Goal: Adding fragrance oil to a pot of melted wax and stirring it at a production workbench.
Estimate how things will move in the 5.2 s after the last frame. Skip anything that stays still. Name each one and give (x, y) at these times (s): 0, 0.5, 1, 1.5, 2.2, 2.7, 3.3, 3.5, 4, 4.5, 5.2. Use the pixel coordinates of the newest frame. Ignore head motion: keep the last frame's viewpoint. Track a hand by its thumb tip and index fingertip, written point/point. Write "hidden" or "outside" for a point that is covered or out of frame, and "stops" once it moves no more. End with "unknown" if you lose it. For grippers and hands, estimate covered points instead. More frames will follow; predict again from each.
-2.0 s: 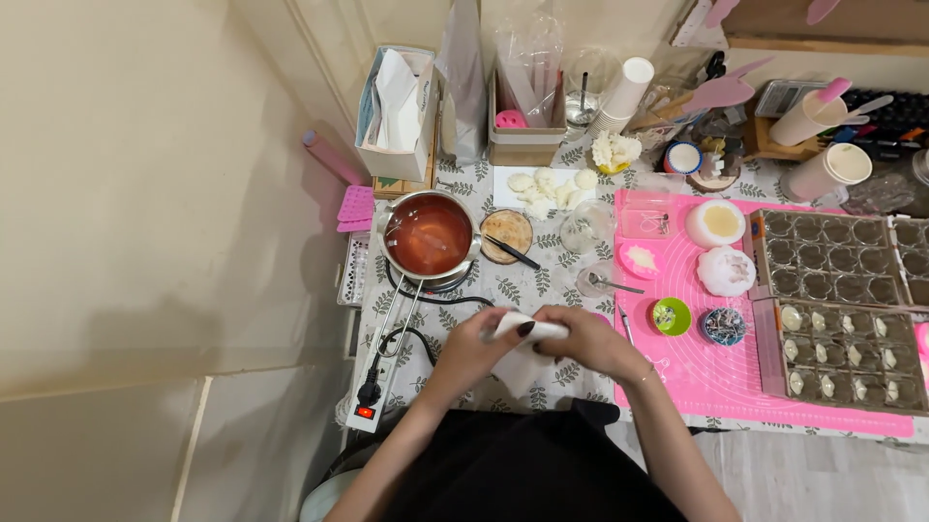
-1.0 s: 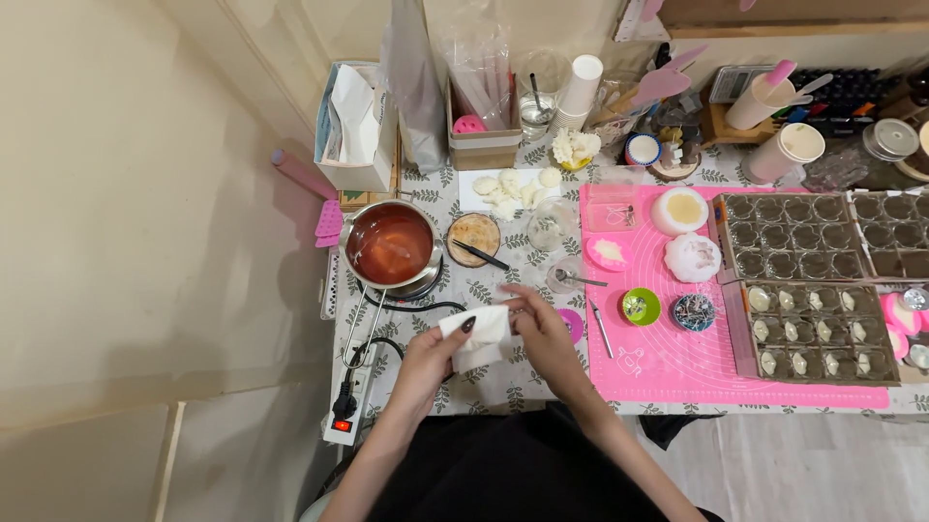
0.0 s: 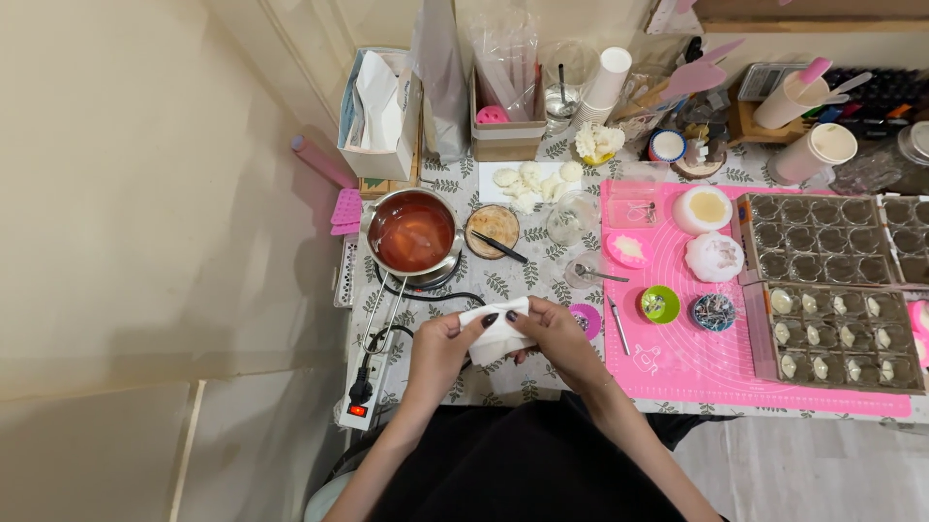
white paper towel: (496, 328) (516, 326) (517, 325) (506, 337) stops
small metal spoon: (599, 274) (599, 274) (599, 274) (599, 274) (599, 274) (599, 274) (601, 249) (479, 217) (372, 236) (408, 215) (383, 228)
left hand: (483, 319)/(491, 322) (455, 330)/(441, 324) (404, 306)/(394, 307) (412, 308)/(402, 323) (411, 313)/(399, 329) (402, 320)/(389, 309) (393, 318)/(392, 315) stops
right hand: (512, 317)/(501, 316) (536, 319)/(524, 314) (535, 327)/(536, 324) (523, 338)/(516, 339) (526, 338)/(545, 323) (612, 282)/(637, 281) (638, 260)/(623, 257) (518, 226)/(504, 215) (394, 252)/(381, 242) (440, 224)/(434, 215) (428, 245)/(414, 234)

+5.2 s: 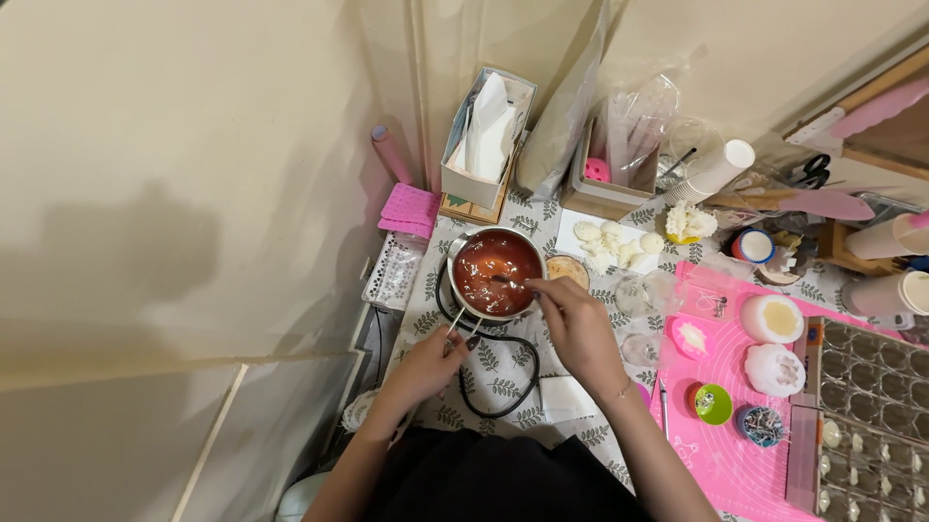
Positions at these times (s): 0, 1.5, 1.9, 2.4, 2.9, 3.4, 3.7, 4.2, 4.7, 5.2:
small metal spoon: (512, 281) (512, 266) (513, 268) (512, 278) (510, 292) (504, 298) (511, 304) (533, 278) (541, 271) (526, 255)
right hand: (537, 303)/(524, 286) (531, 281)/(522, 267) (532, 281)/(524, 269) (534, 291)/(524, 278) (538, 298)/(530, 286) (527, 306)/(518, 296) (535, 306)/(525, 297) (557, 297)/(547, 281) (566, 289)/(559, 274) (547, 271)/(536, 257)

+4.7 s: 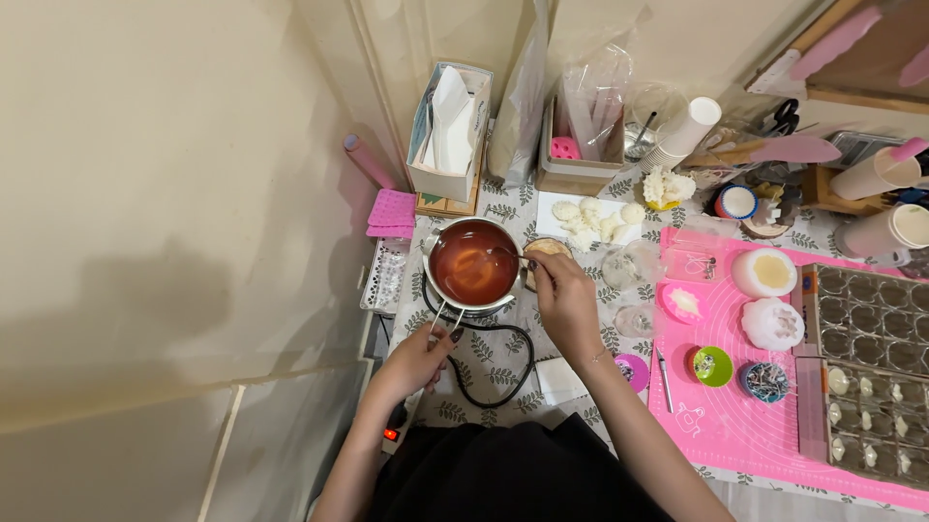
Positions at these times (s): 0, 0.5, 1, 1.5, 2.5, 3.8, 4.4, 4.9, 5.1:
small metal spoon: (511, 255) (494, 241) (489, 251) (486, 254) (485, 237) (499, 280) (500, 271) (475, 268) (493, 285)
right hand: (538, 270)/(529, 255) (516, 254)/(505, 242) (510, 258)/(501, 250) (506, 259)/(499, 249) (504, 246)/(501, 240) (508, 281)/(504, 277) (508, 275)/(506, 273) (488, 270)/(479, 261) (501, 286)/(497, 281)

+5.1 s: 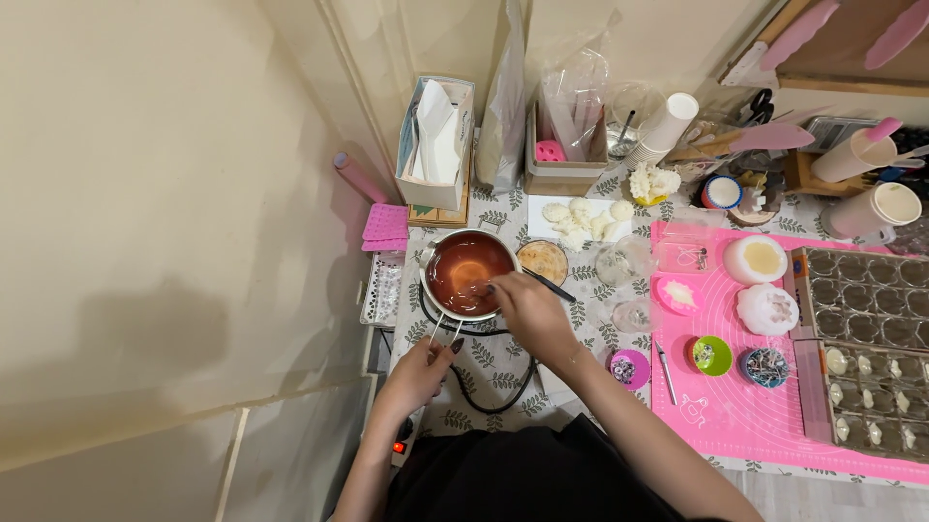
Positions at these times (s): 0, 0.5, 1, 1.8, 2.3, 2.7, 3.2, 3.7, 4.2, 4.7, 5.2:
small metal spoon: (485, 290) (460, 272) (491, 264) (489, 263) (486, 290) (470, 266) (491, 260) (493, 281) (468, 276) (481, 263) (483, 289)
right hand: (493, 291)/(489, 286) (476, 274)/(470, 264) (506, 276)/(503, 267) (501, 272)/(498, 264) (497, 294)/(494, 289) (486, 265)/(479, 259) (506, 265)/(502, 259) (499, 283)/(496, 283) (477, 280)/(472, 270) (495, 265)/(488, 258) (493, 293)/(487, 288)

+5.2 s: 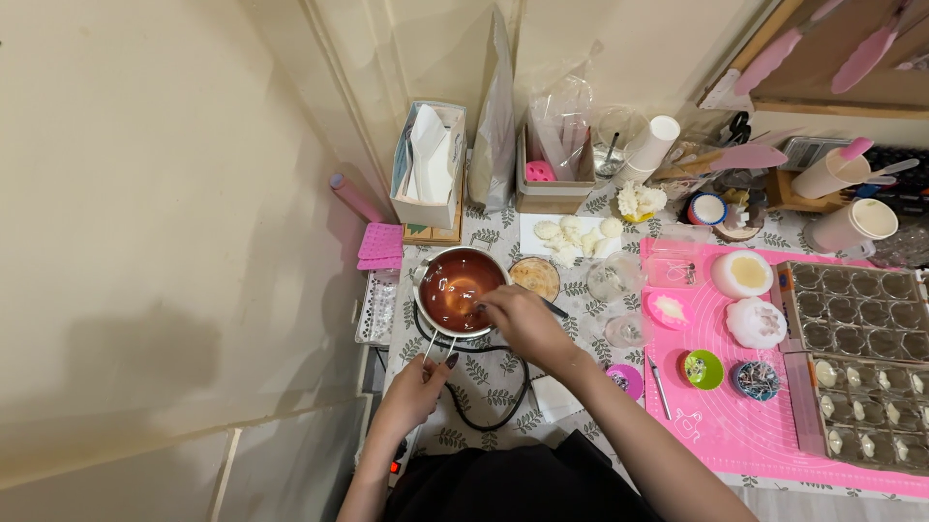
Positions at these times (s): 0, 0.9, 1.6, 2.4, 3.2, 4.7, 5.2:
small metal spoon: (476, 304) (499, 294) (498, 292) (484, 283) (450, 270) (449, 281) (462, 291)
right hand: (485, 308)/(480, 304) (526, 305)/(517, 289) (526, 297)/(519, 285) (504, 292)/(496, 281) (471, 278)/(463, 270) (475, 289)/(464, 281) (491, 297)/(479, 288)

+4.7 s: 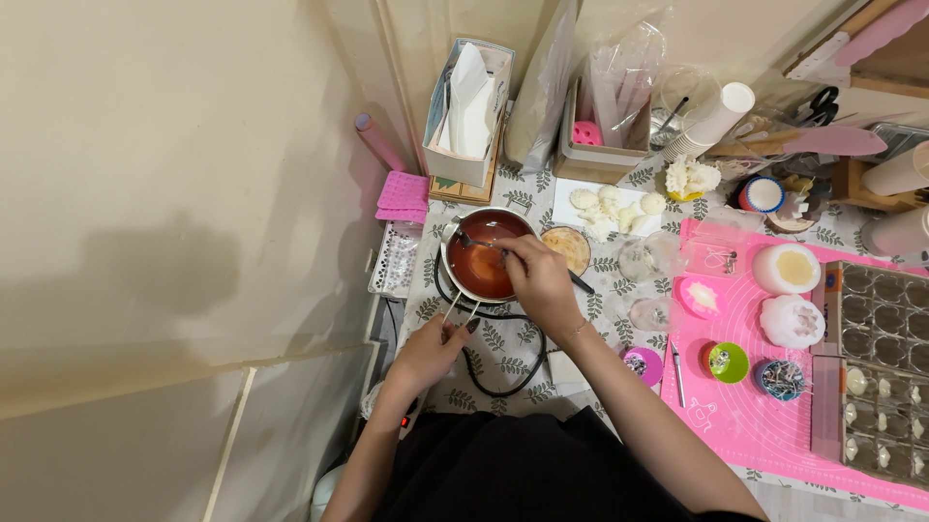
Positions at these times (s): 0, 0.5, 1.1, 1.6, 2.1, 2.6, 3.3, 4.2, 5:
white paper towel: (568, 371) (568, 371) (568, 371) (568, 371) (594, 374) (585, 380) (815, 349) (896, 450) (584, 374)
small metal spoon: (483, 244) (497, 256) (526, 251) (545, 245) (669, 344) (720, 380) (826, 253) (888, 287) (804, 415)
left hand: (469, 329)/(450, 341) (467, 330)/(448, 340) (465, 331)/(449, 341) (469, 338)/(442, 315) (564, 389)/(557, 372) (559, 376)/(555, 361) (737, 341)/(746, 318) (764, 433)/(769, 385) (561, 371)/(558, 359)
right hand: (511, 255)/(499, 245) (527, 265)/(514, 255) (576, 276)/(567, 260) (596, 270)/(591, 255) (716, 379)/(704, 363) (785, 418)/(765, 405) outside/(928, 272) outside (860, 459)/(836, 445)

